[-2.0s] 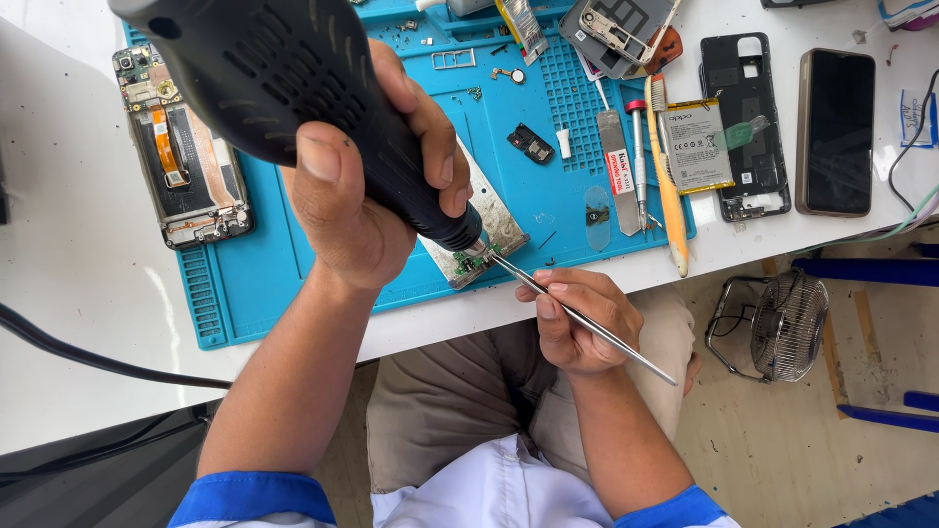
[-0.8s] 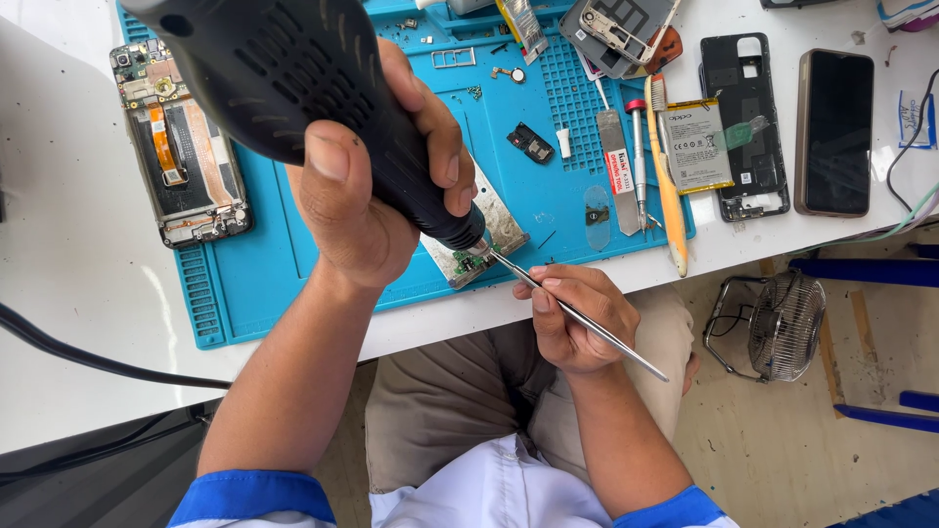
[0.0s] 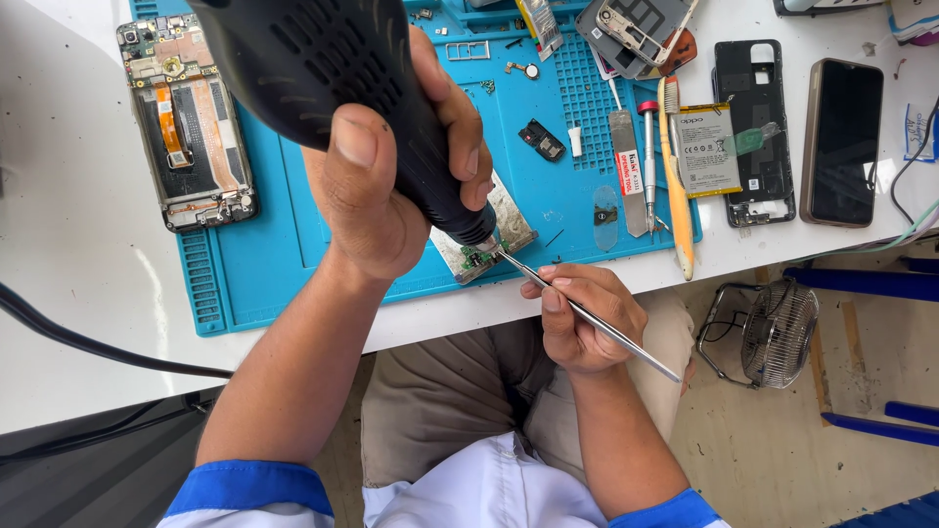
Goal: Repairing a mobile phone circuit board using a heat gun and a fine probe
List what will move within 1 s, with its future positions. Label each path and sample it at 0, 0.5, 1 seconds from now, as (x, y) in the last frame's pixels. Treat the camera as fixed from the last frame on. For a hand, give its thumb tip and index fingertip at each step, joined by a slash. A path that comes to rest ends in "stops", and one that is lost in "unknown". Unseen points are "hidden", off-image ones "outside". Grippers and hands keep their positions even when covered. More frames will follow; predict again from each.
black hot air gun: (359, 100) (355, 101) (330, 115)
left hand: (369, 127)/(442, 90) (364, 133)/(443, 87) (328, 146)/(422, 94)

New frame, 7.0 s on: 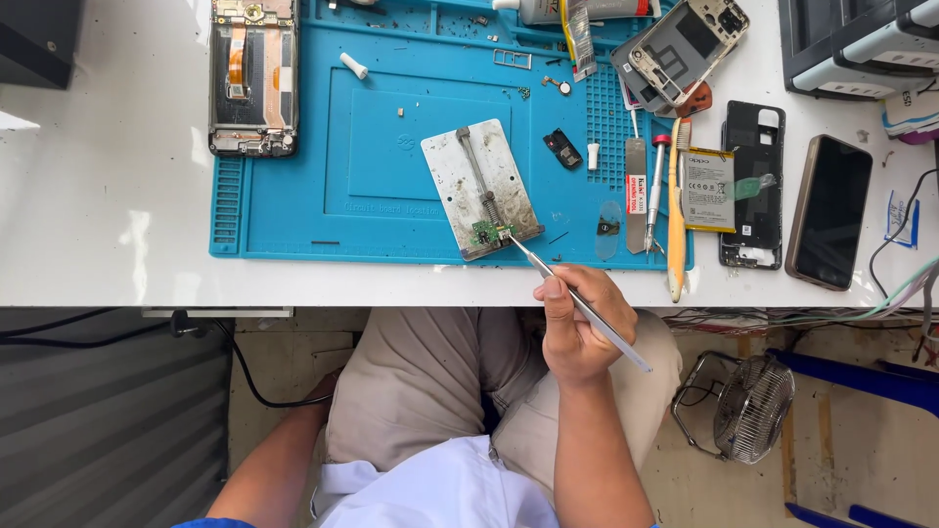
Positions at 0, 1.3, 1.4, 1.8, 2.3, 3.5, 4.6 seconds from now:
long metal tweezers: (578, 301) (583, 304) (584, 305) (580, 304) (574, 306) (589, 324) (620, 324)
right hand: (555, 277)/(555, 274) (557, 277)/(557, 275) (558, 278)/(558, 275) (555, 277)/(555, 275) (551, 277)/(552, 273) (562, 288)/(563, 274) (585, 295)/(596, 286)

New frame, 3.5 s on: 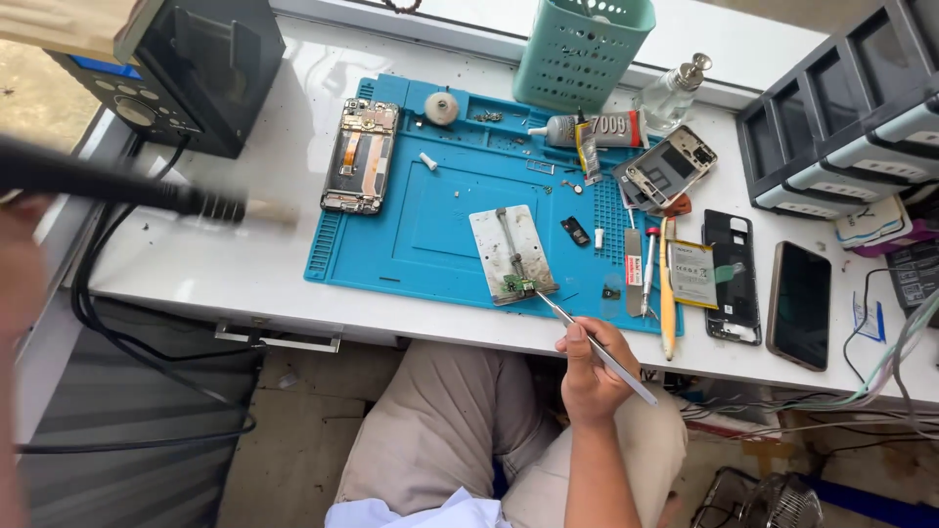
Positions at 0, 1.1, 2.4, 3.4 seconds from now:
black hot air gun: (95, 179) (227, 131) hidden hidden
long metal tweezers: (594, 346) (618, 347) (627, 260) (634, 264)
left hand: outside (205, 165)/(242, 172) (518, 165)/(521, 142) (527, 169)/(522, 152)
right hand: (574, 329)/(575, 320) (592, 337)/(602, 332) (621, 289)/(629, 278) (554, 475)/(571, 449)

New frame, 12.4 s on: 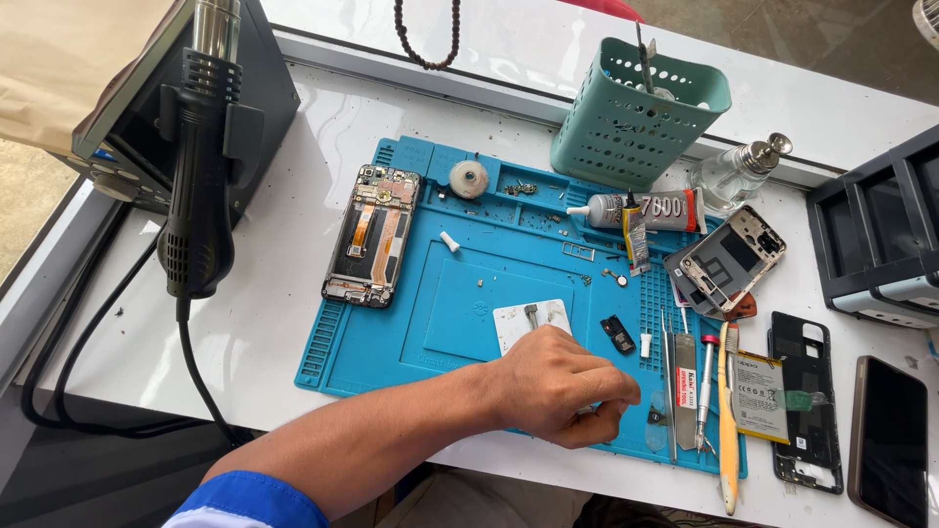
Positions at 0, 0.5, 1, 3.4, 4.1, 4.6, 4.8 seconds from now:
green-handled soldering iron: hidden hidden hidden (882, 508) (650, 419) (659, 452) (659, 447)
left hand: (613, 394)/(631, 396) (614, 392)/(631, 399) (613, 390)/(621, 395) (664, 526)/(659, 514) (664, 445)/(668, 429) (651, 494)/(685, 493) (654, 487)/(694, 482)

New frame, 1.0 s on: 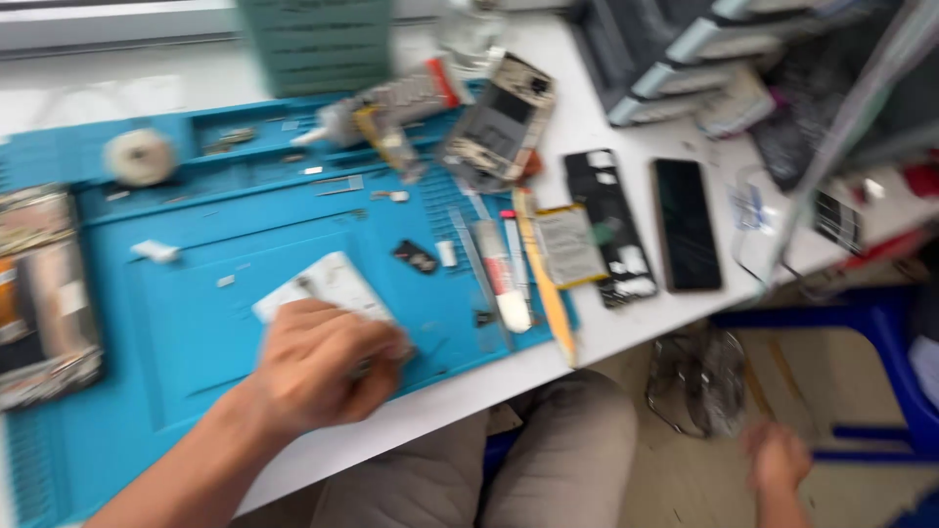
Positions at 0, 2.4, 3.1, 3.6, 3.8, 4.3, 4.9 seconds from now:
green-handled soldering iron: hidden (653, 324) (426, 359) (454, 381) (447, 380) (430, 380) (497, 378)
left hand: (385, 345)/(396, 344) (438, 488)/(437, 474) (414, 401)/(419, 376) (426, 455)/(468, 426) (430, 443)/(468, 413) (408, 454)/(442, 421) (280, 274)/(265, 293)
right hand: (770, 429)/(753, 431) (679, 414)/(667, 400) (508, 433)/(460, 434) (452, 458)/(523, 319) (447, 457)/(500, 331) (482, 423)/(469, 344) (479, 366)/(494, 353)

